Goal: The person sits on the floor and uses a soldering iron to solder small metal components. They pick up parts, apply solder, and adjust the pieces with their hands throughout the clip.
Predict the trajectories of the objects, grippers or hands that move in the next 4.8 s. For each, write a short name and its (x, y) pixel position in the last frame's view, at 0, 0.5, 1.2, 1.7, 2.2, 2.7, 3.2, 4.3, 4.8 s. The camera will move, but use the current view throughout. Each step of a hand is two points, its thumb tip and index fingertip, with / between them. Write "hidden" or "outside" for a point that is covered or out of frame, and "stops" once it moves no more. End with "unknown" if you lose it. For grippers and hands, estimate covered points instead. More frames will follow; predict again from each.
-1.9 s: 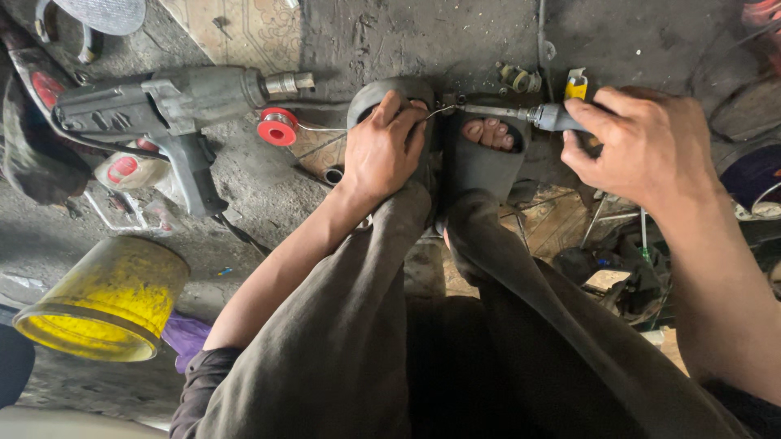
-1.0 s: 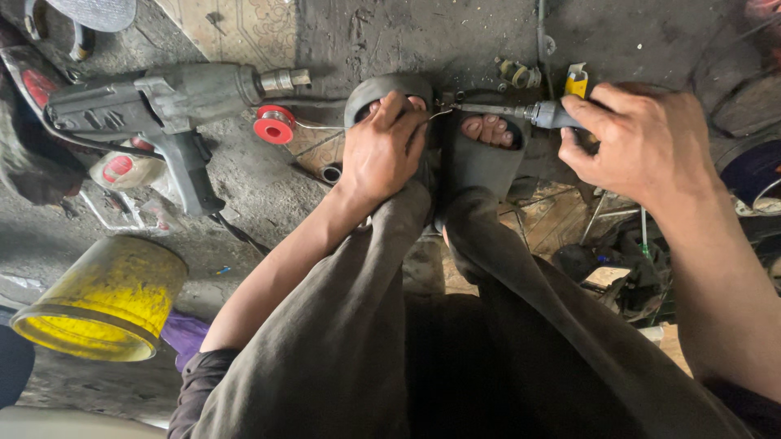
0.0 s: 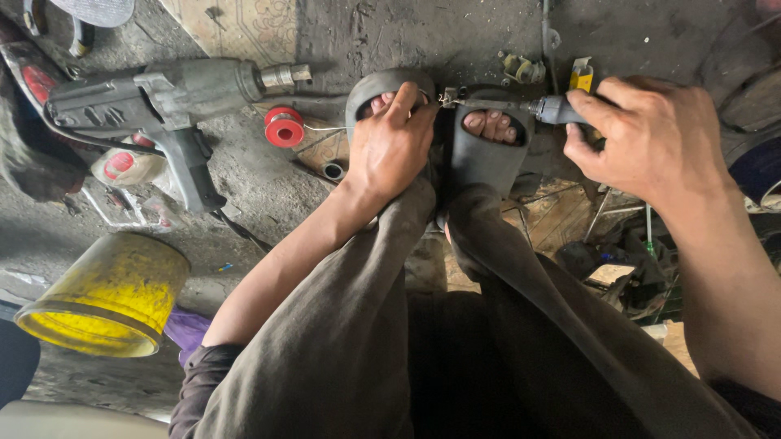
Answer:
left hand: (427, 122)/(430, 112) (426, 123)/(430, 112) (427, 124)/(433, 111) (429, 121)/(434, 107) (429, 122)/(433, 110) (428, 123)/(433, 113) (427, 122)/(431, 112) (428, 119)/(432, 106) (432, 124)/(439, 76)

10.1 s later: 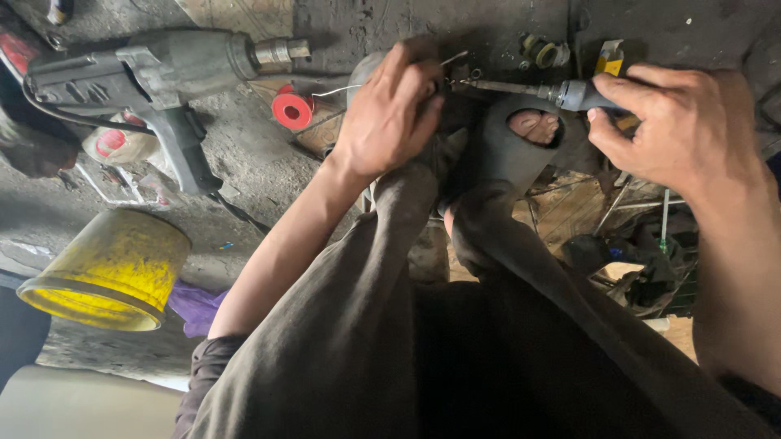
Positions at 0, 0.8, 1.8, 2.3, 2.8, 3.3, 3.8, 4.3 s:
left hand: (435, 98)/(436, 61) (428, 109)/(439, 81) (430, 113)/(440, 85) stops

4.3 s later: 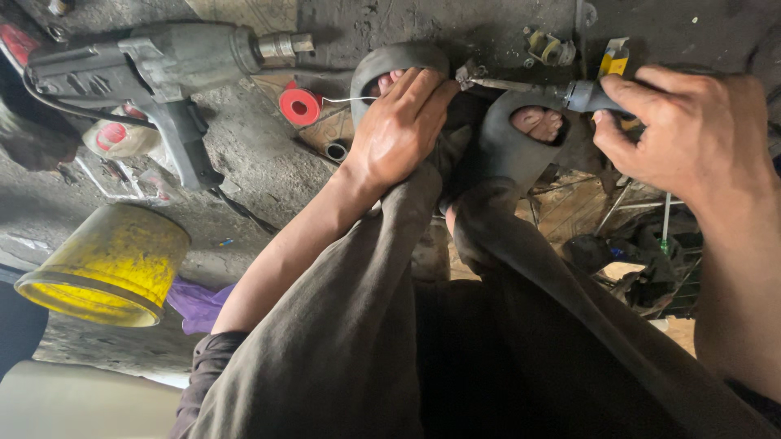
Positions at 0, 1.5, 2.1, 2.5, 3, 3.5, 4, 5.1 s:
left hand: (440, 110)/(453, 80) (456, 99)/(451, 72) (456, 101)/(454, 70) (458, 104)/(457, 66) (454, 96)/(454, 65) stops

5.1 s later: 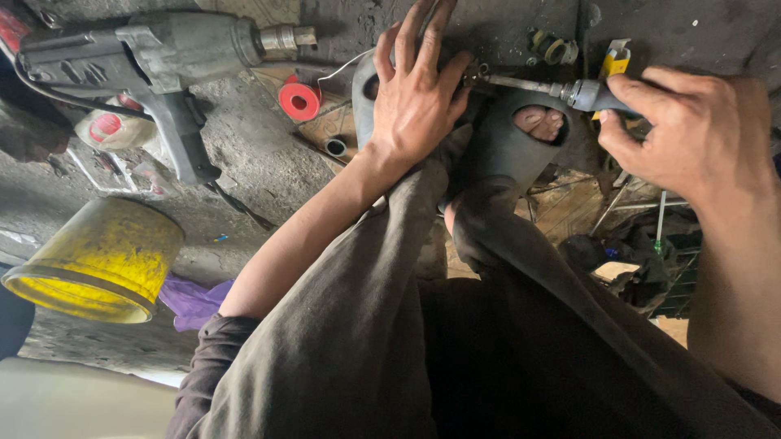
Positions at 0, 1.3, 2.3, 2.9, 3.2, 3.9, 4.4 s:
soldering iron: (587, 95) (589, 95) (589, 96) (590, 94) (587, 94) (683, 84) (737, 95)
small switch with metal terminals: (470, 77) (471, 77) (471, 76) (473, 75) (472, 74) (467, 75) (515, 132)
left hand: (464, 92)/(464, 60) (464, 92)/(466, 60) (461, 92)/(465, 55) (466, 87)/(466, 57) (464, 87)/(464, 57) (463, 96)/(462, 58) (492, 159)/(516, 82)
right hand: (606, 113)/(617, 79) (608, 113)/(618, 80) (610, 112)/(621, 79) (616, 115)/(628, 83) (610, 112)/(621, 78) (692, 116)/(715, 92) (739, 135)/(760, 110)

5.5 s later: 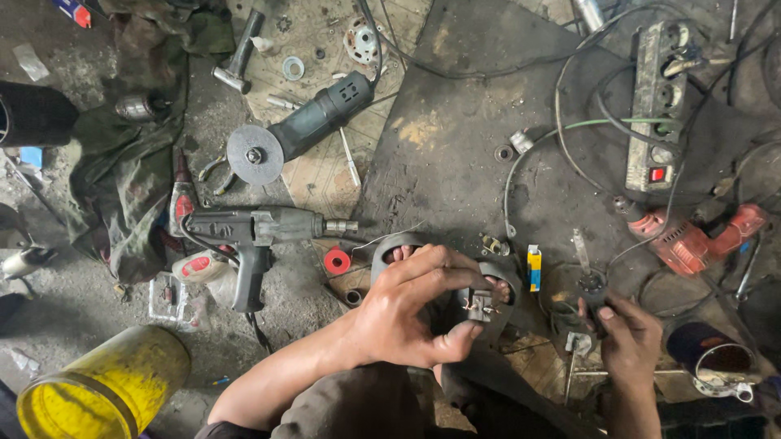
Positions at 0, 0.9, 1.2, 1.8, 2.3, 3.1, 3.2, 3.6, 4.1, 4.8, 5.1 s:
soldering iron: (593, 290) (596, 293) (598, 295) (601, 300) (604, 304) stops
small switch with metal terminals: (480, 305) (483, 296) (484, 297) (481, 299) (478, 299) (475, 297) (475, 297) (471, 298) (470, 290) (472, 274) (462, 258)
left hand: (471, 327)/(480, 280) (473, 316)/(483, 271) (472, 313)/(481, 268) (471, 314)/(484, 266) (469, 313)/(479, 268) (464, 310)/(471, 270) (463, 310)/(471, 269) (462, 311)/(470, 268) (459, 305)/(469, 263) (463, 293)/(468, 246) (462, 279)/(458, 240)
right hand: (605, 313)/(595, 295) (608, 316)/(602, 293) (608, 316)/(601, 295) (611, 322)/(604, 300) (610, 325)/(605, 302) (617, 326)/(610, 304) (617, 326)/(610, 303) (617, 331)/(610, 307) (618, 330)/(612, 310) (617, 329)/(609, 314) (616, 329)/(607, 323)

